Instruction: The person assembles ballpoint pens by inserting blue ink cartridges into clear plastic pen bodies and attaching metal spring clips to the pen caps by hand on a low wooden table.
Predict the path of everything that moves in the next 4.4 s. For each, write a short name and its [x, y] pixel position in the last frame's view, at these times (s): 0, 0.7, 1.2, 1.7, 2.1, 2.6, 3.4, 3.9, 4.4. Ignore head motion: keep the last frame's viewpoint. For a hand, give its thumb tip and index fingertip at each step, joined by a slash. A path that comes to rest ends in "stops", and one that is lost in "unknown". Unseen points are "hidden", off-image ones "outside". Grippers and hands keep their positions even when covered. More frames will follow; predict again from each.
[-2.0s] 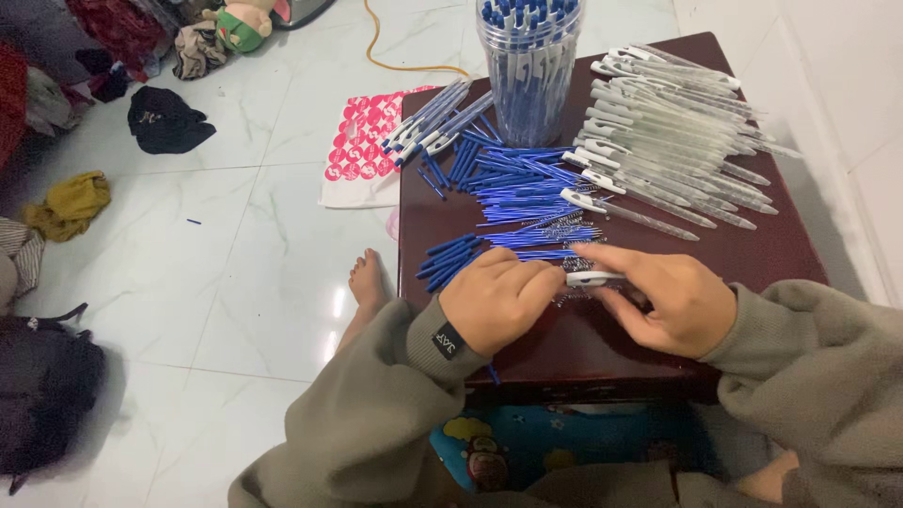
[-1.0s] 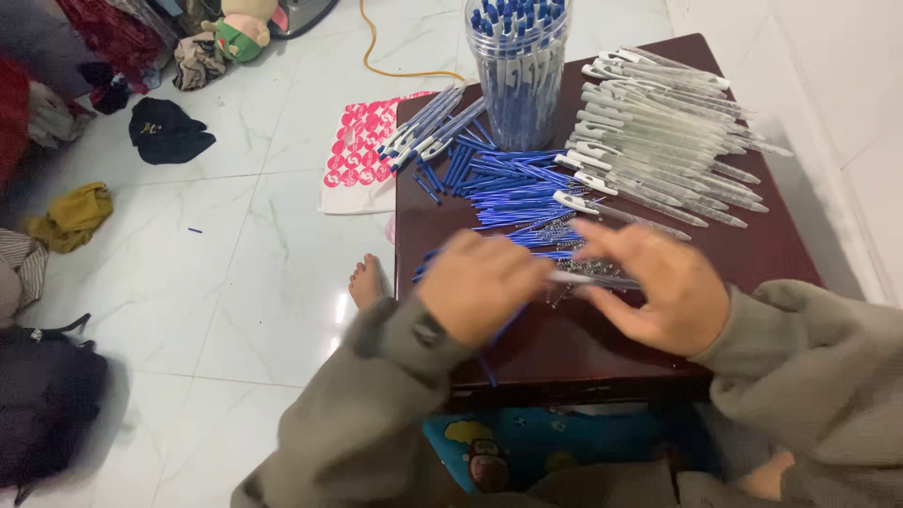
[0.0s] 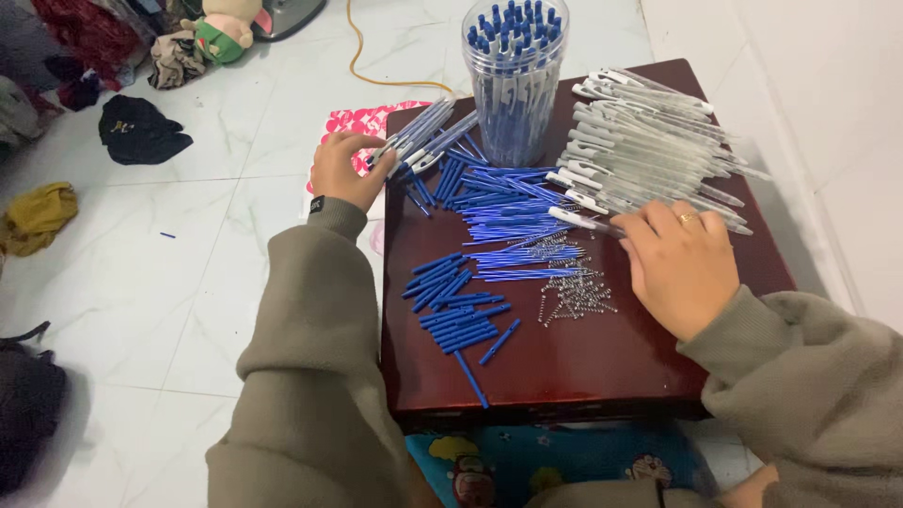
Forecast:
clear pen with white clip: [607, 227] [605, 236] [608, 245] [601, 255] [596, 268] [626, 243] [620, 246] [634, 252] [632, 254]
left hand: [393, 152]/[386, 148] [550, 311]/[524, 290] [537, 285]/[528, 280] [541, 261]/[541, 249] [549, 268]/[555, 252] [497, 243]/[485, 239] [512, 235]/[505, 238] [456, 214]/[451, 218] [471, 225]/[463, 226]
right hand: [623, 240]/[617, 225] [603, 241]/[607, 240] [599, 254]/[578, 228] [592, 255]/[575, 238] [583, 268]/[567, 253] [621, 253]/[606, 214] [613, 254]/[589, 225] [602, 253]/[586, 237] [600, 256]/[583, 238]

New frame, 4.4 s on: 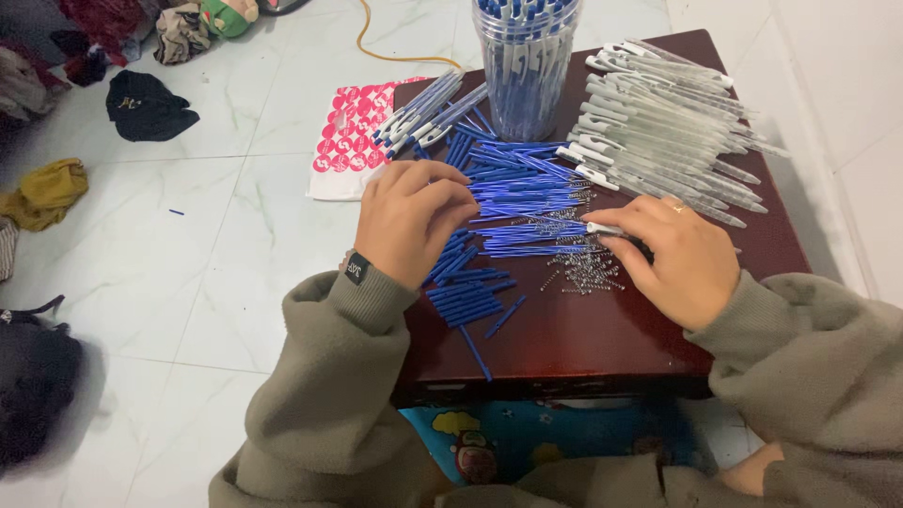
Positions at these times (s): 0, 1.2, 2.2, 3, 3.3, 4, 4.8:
clear pen with white clip: [639, 237] [652, 246] [652, 246] [650, 246] [650, 246] stops
blue plastic pen plunger: hidden hidden [505, 224] [504, 213] [502, 210] [499, 206] [543, 253]
left hand: [475, 204]/[467, 204] [417, 179]/[415, 176] [510, 238]/[506, 164] [514, 214]/[509, 182] [513, 212]/[504, 181] [498, 199]/[501, 182] [537, 259]/[533, 246]
right hand: [606, 238]/[589, 219] [606, 249]/[566, 237] [612, 248]/[571, 237] [612, 249]/[571, 239] [610, 249]/[568, 238] [609, 245]/[573, 231] [604, 254]/[591, 227]

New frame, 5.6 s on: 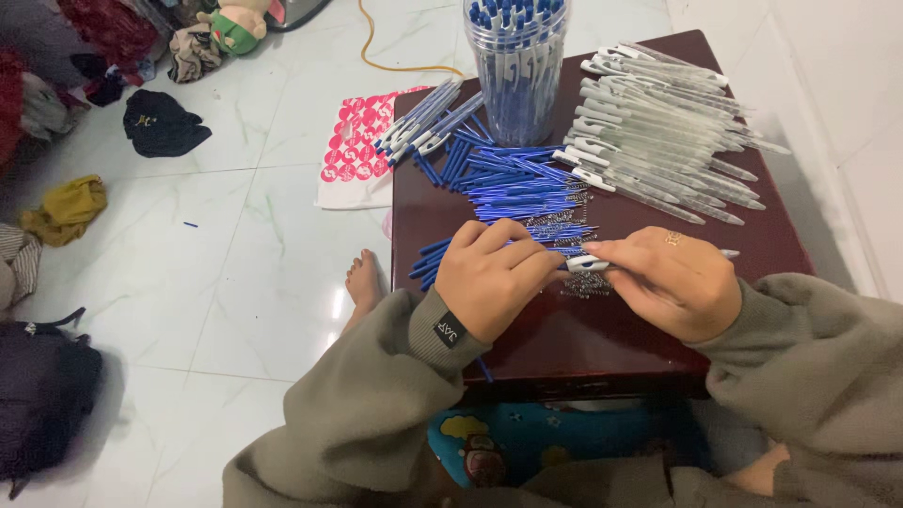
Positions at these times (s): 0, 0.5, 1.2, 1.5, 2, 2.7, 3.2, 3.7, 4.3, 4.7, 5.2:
clear pen with white clip: [649, 260] [441, 236] [427, 118] [431, 119] hidden hidden hidden hidden hidden hidden hidden
clear pen with white clip: hidden hidden hidden hidden [638, 196] [638, 196] [639, 198] [613, 237] [612, 247] [602, 263] [619, 226]
left hand: [573, 267]/[557, 262] [423, 249]/[425, 234] [395, 134]/[391, 130] [397, 127]/[390, 114] [438, 173]/[432, 158] [546, 274]/[531, 276] [525, 252]/[517, 250] [536, 244]/[550, 229] [525, 253]/[550, 241] [561, 289]/[554, 270] [511, 254]/[499, 245]
right hand: [611, 259]/[591, 247] [597, 245]/[612, 197] [639, 216]/[636, 198] [646, 211]/[642, 192] [648, 214]/[647, 189] [668, 211]/[641, 185] [674, 226]/[643, 187] [609, 241]/[625, 248] [605, 248]/[603, 240] [600, 277]/[582, 253] [617, 241]/[601, 219]

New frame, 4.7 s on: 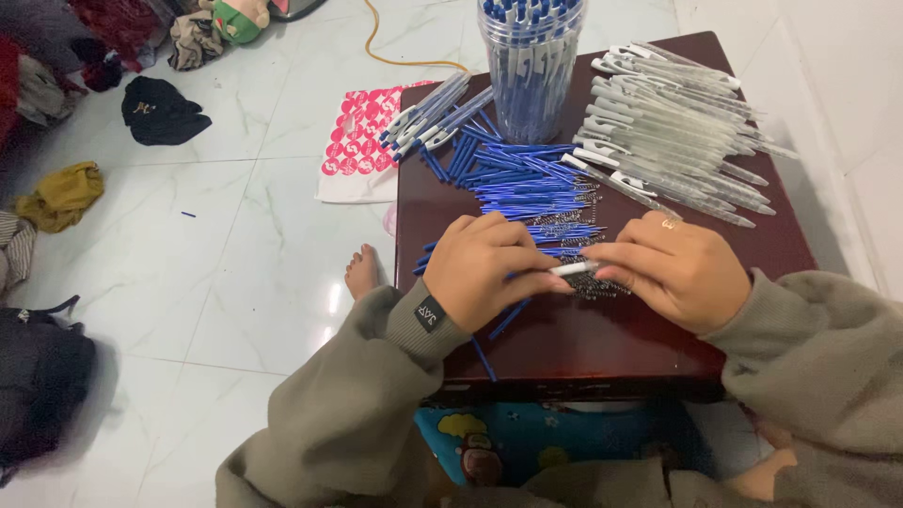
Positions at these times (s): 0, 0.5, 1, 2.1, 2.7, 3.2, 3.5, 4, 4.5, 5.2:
clear pen with white clip: [607, 262] [624, 226] [635, 219] [648, 242] [650, 255] [665, 251] stops
blue plastic pen plunger: [509, 319] [509, 319] [509, 319] [509, 319] [509, 319] [519, 305] [525, 296] [536, 280] [540, 244] [559, 248]
thin blue ink cartridge: hidden hidden hidden [532, 228] [551, 253] hidden hidden hidden hidden hidden
left hand: [564, 287]/[558, 269] [514, 252]/[502, 243] [500, 230]/[487, 235] [506, 218]/[490, 228] [538, 244]/[524, 254] [537, 318]/[515, 269] [533, 330]/[510, 313] [541, 280]/[529, 278] [534, 264]/[543, 234] [536, 258]/[545, 242]
right hand: [604, 276]/[587, 252] [622, 241]/[606, 219] [622, 227]/[602, 203] [615, 241]/[585, 228] [601, 266]/[568, 248] [614, 248]/[583, 232] [614, 248]/[582, 236] stops

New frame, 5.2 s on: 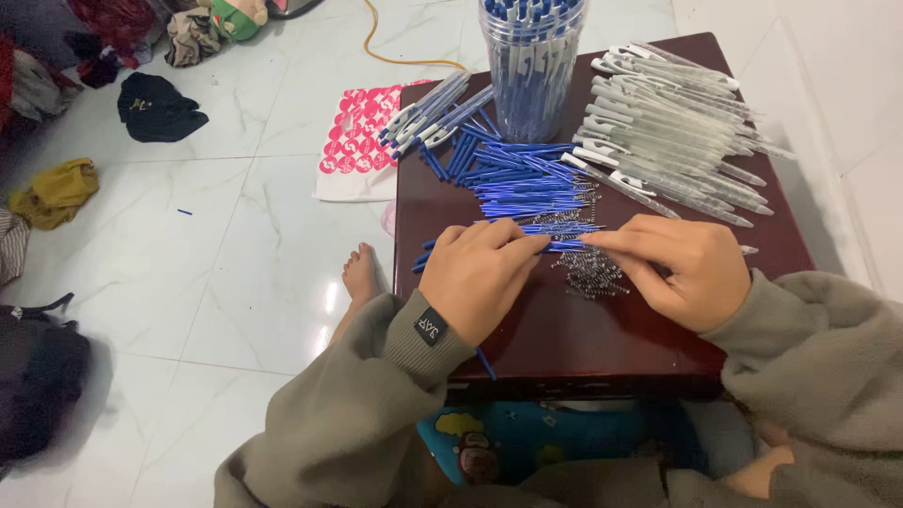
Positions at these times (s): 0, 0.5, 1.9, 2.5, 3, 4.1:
clear pen with white clip: [669, 247] [666, 255] [671, 268] [670, 264] [670, 266] [377, 94]
blue plastic pen plunger: [560, 246] [570, 263] hidden [573, 285] hidden hidden
left hand: [536, 255]/[545, 240] [563, 277]/[574, 243] [601, 300]/[547, 303] [579, 292]/[556, 282] [598, 295]/[549, 300] [357, 134]/[354, 138]
right hand: [616, 249]/[582, 240] [609, 271]/[583, 254] [620, 281]/[607, 276] [623, 266]/[605, 266] [618, 277]/[605, 277] [626, 225]/[634, 183]

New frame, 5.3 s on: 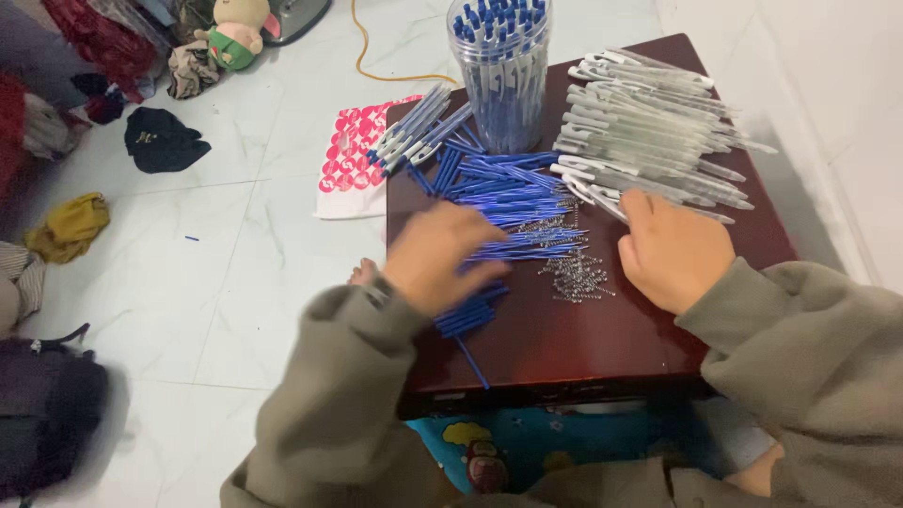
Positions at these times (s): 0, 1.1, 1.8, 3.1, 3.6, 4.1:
clear pen with white clip: [621, 212] [595, 237] [583, 248] [591, 230] [591, 239] [588, 238]
left hand: [508, 264]/[505, 241] [519, 237]/[532, 223] [532, 274]/[535, 263] [500, 236]/[488, 234] [489, 238]/[482, 232] [480, 229]/[497, 216]
right hand: [632, 239]/[634, 215] [590, 234]/[589, 240] [584, 250]/[576, 242] [605, 242]/[586, 217] [591, 249]/[579, 232] [590, 248]/[578, 233]

